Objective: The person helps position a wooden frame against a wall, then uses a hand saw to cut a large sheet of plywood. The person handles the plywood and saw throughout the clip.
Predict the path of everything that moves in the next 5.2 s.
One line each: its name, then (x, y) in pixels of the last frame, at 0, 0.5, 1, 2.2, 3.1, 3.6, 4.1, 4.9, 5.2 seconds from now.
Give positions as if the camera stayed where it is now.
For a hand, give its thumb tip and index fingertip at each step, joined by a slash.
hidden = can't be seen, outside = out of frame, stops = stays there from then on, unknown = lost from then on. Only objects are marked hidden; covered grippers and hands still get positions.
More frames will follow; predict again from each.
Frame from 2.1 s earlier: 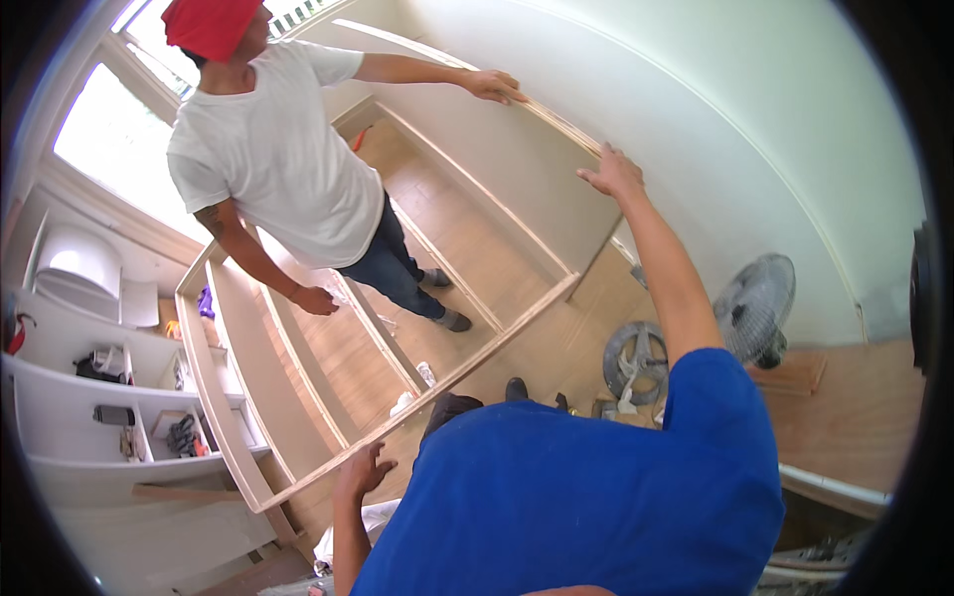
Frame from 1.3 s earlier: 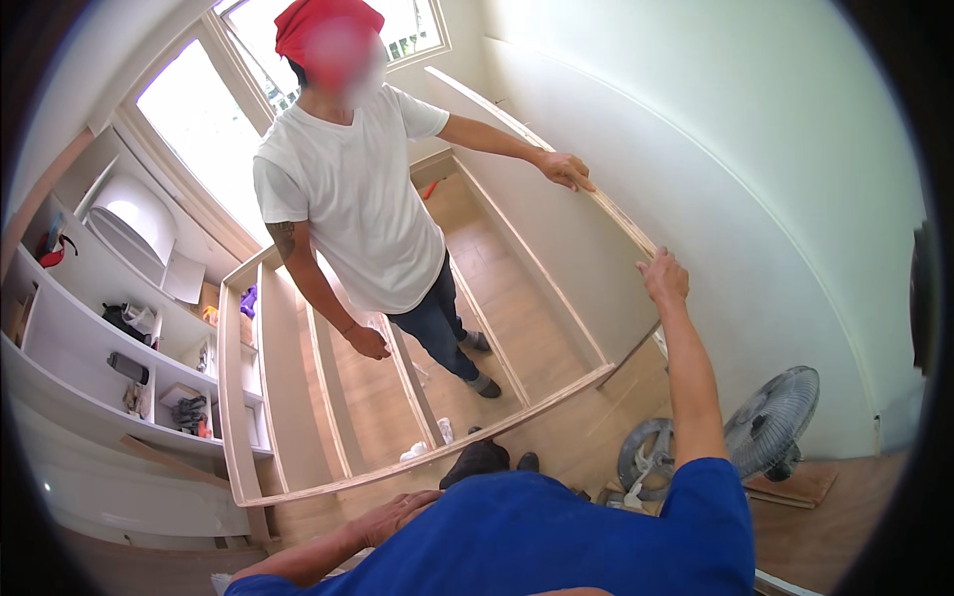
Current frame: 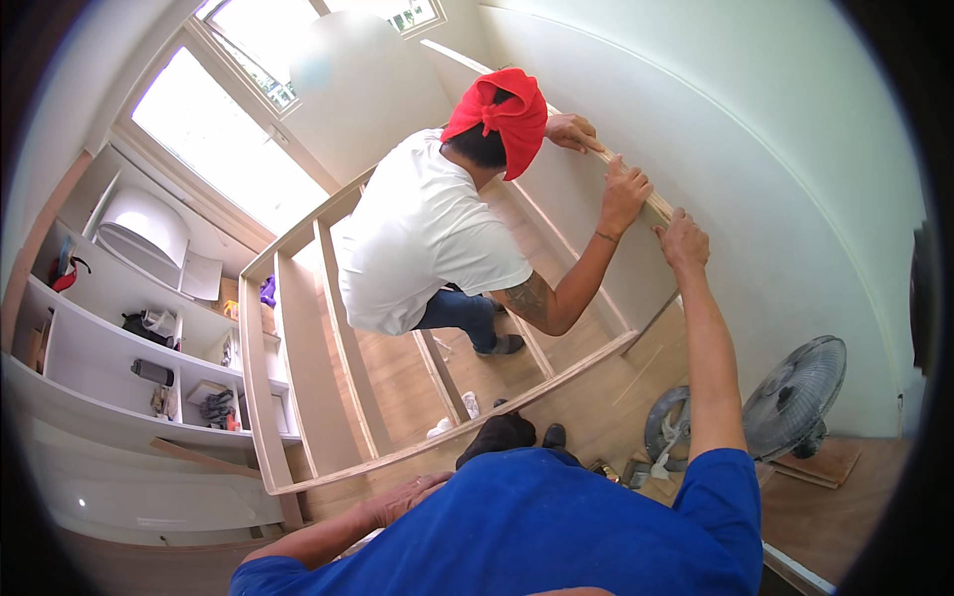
rectangular plywood panel: (650, 261) (652, 263) (651, 262) (648, 258) (649, 259) (645, 256) (640, 240) (673, 245) (651, 255)
left hand: (442, 511)/(457, 479) (440, 509)/(455, 478) (446, 505)/(456, 477) (448, 517)/(463, 480) (448, 510)/(463, 479) (448, 516)/(462, 478) (483, 554)/(461, 503) (320, 534)/(314, 530) (410, 515)/(409, 511)

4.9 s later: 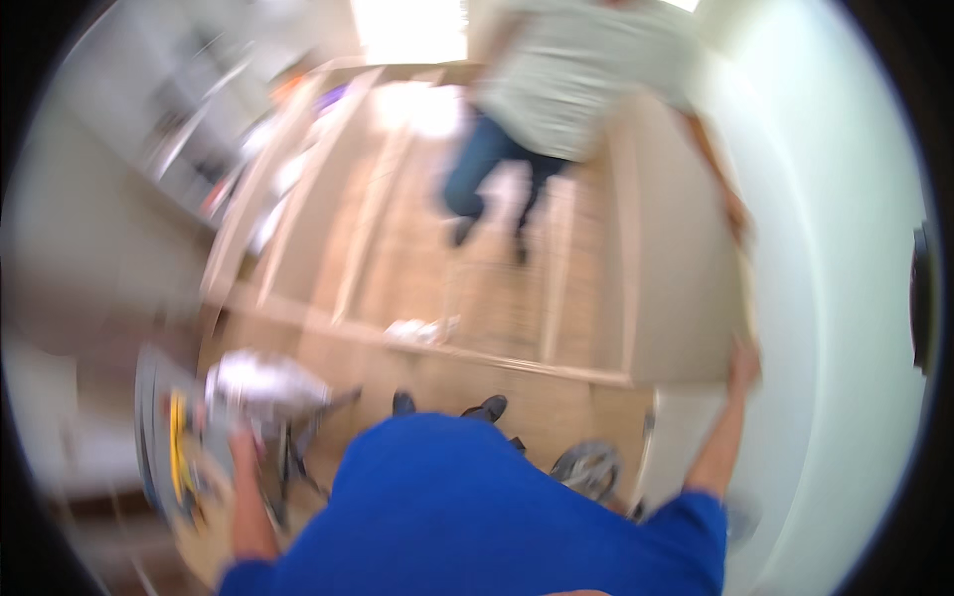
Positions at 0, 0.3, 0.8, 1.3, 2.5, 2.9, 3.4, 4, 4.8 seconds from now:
rectangular plywood panel: (715, 350) (689, 341) (684, 346) (660, 383) stops
left hand: (243, 384)/(238, 375) (341, 409)/(339, 403) (358, 384)/(354, 386) (355, 336)/(351, 340) (354, 324)/(353, 323) (379, 324)/(377, 322) (402, 370)/(400, 364) (406, 396)/(402, 390) (406, 432)/(402, 423)
right hand: (733, 336)/(739, 345) (728, 335)/(742, 342) (725, 336)/(741, 343) (631, 347)/(646, 339) (446, 463)/(446, 468) (423, 483)/(423, 487) (383, 517)/(384, 520) (376, 530)/(374, 529) (407, 560)/(410, 559)

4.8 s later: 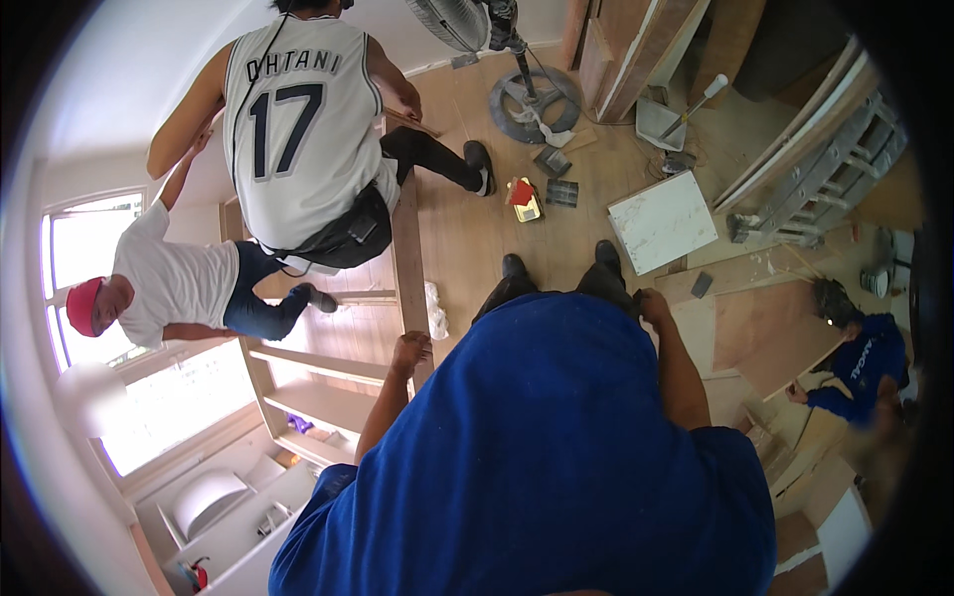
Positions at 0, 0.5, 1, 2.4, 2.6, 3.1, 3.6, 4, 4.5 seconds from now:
rectangular plywood panel: (367, 93) (367, 93) (367, 93) (367, 93) (367, 93) (302, 86) (288, 92) (296, 93) (338, 100)
left hand: (429, 332)/(430, 334) (492, 353)/(484, 346) (505, 374)/(501, 374) (307, 225)/(303, 221) (230, 111)/(221, 99) (261, 90)/(261, 76) (253, 97)/(253, 88) (272, 99)/(274, 92) (294, 104)/(298, 82)
right hand: (635, 300)/(637, 296) (666, 268)/(665, 268) (658, 265)/(658, 268) (638, 219)/(638, 218) (616, 205)/(616, 204) (610, 321)/(613, 323) (576, 243)/(582, 243) (586, 311)/(583, 307) (601, 273)/(601, 273)

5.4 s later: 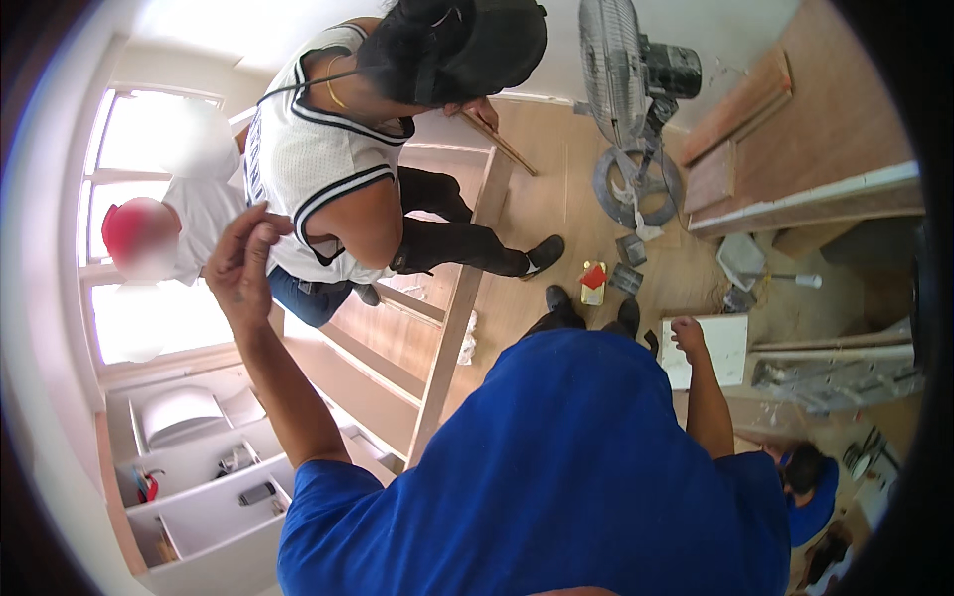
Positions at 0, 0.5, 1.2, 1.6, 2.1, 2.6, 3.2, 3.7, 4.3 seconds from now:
rectangular plywood panel: (504, 146) (504, 146) (504, 146) (504, 146) (504, 146) (504, 146) (383, 111) (407, 109) (406, 185)
left hand: (267, 223)/(265, 202) (493, 338)/(485, 322) (487, 433)/(487, 430) (482, 438)/(484, 437) (485, 459)/(486, 458) (469, 437)/(471, 436) (504, 465)/(504, 467) (473, 450)/(474, 454) (464, 425)/(466, 424)
right hand: (671, 324)/(670, 323) (669, 337)/(669, 339) (641, 338)/(644, 337) (605, 342)/(611, 339) (525, 183)/(532, 185) (415, 63)/(424, 55) (406, 49)/(416, 22) (414, 42)/(432, 32) (420, 71)/(444, 53)

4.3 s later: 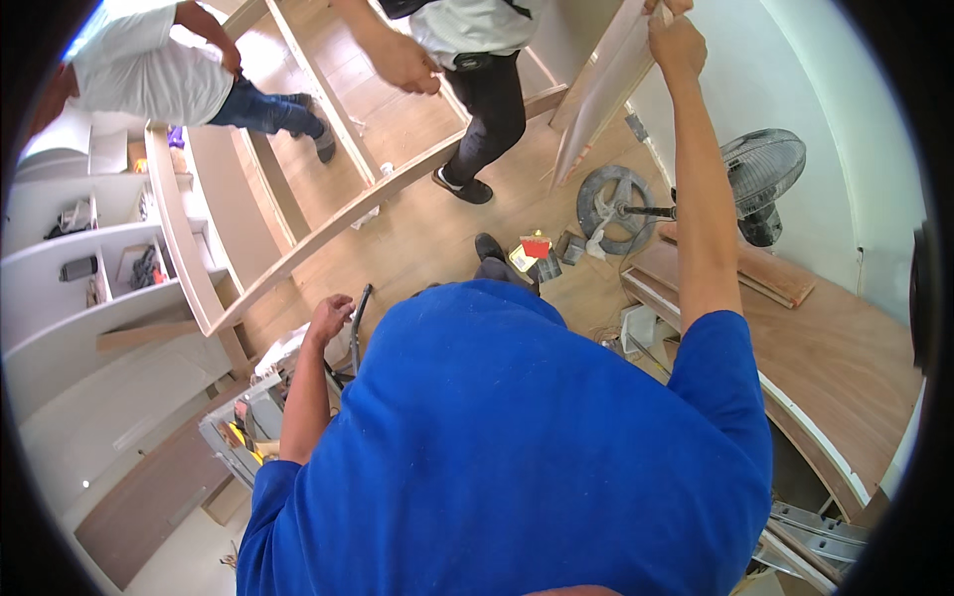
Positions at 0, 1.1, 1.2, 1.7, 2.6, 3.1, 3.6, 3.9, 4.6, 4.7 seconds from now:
rectangular plywood panel: (604, 86) (562, 155) (560, 163) (538, 120) (442, 277) (433, 352) (397, 336) (415, 315) (412, 409) (421, 431)
left hand: (353, 305)/(352, 303) (386, 326)/(381, 316) (391, 329)/(385, 319) (414, 354)/(402, 347) (420, 400)/(402, 394) (413, 461)/(370, 457) (411, 475)/(396, 476) (422, 475)/(405, 481) (458, 537)/(444, 547) (464, 554)/(450, 569)
right hand: (652, 13)/(675, 26) (595, 155)/(587, 122) (600, 146)/(594, 120) (556, 116)/(527, 107) (422, 323)/(396, 327) (391, 462)/(382, 462) (296, 372)/(305, 349) (332, 291)/(353, 279) (338, 426)/(359, 422) (350, 462)/(369, 454)

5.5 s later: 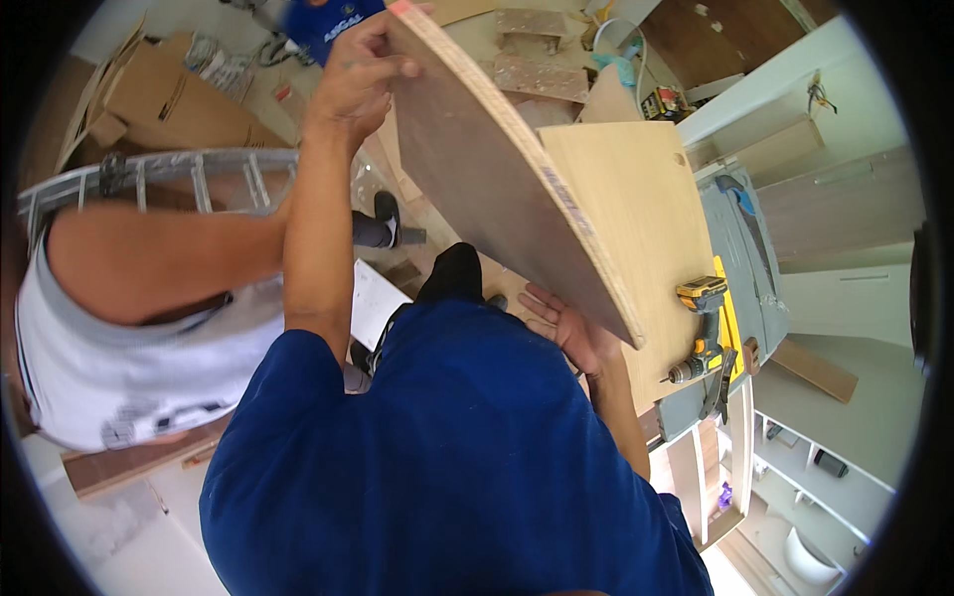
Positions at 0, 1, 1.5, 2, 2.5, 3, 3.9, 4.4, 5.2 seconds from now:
rectangular plywood panel: (484, 186) (486, 36) outside outside outside outside (551, 17) (555, 29) (556, 23)
left hand: (422, 66)/(428, 15) outside outside outside outside outside (495, 43)/(505, 24) (500, 64)/(501, 74) (511, 49)/(515, 57)
right hand: (594, 281)/(544, 278) (547, 130)/(514, 125) (571, 84)/(534, 79) (695, 17)/(656, 17) outside outside (633, 72)/(626, 79) (630, 76)/(621, 85) (628, 81)/(624, 87)

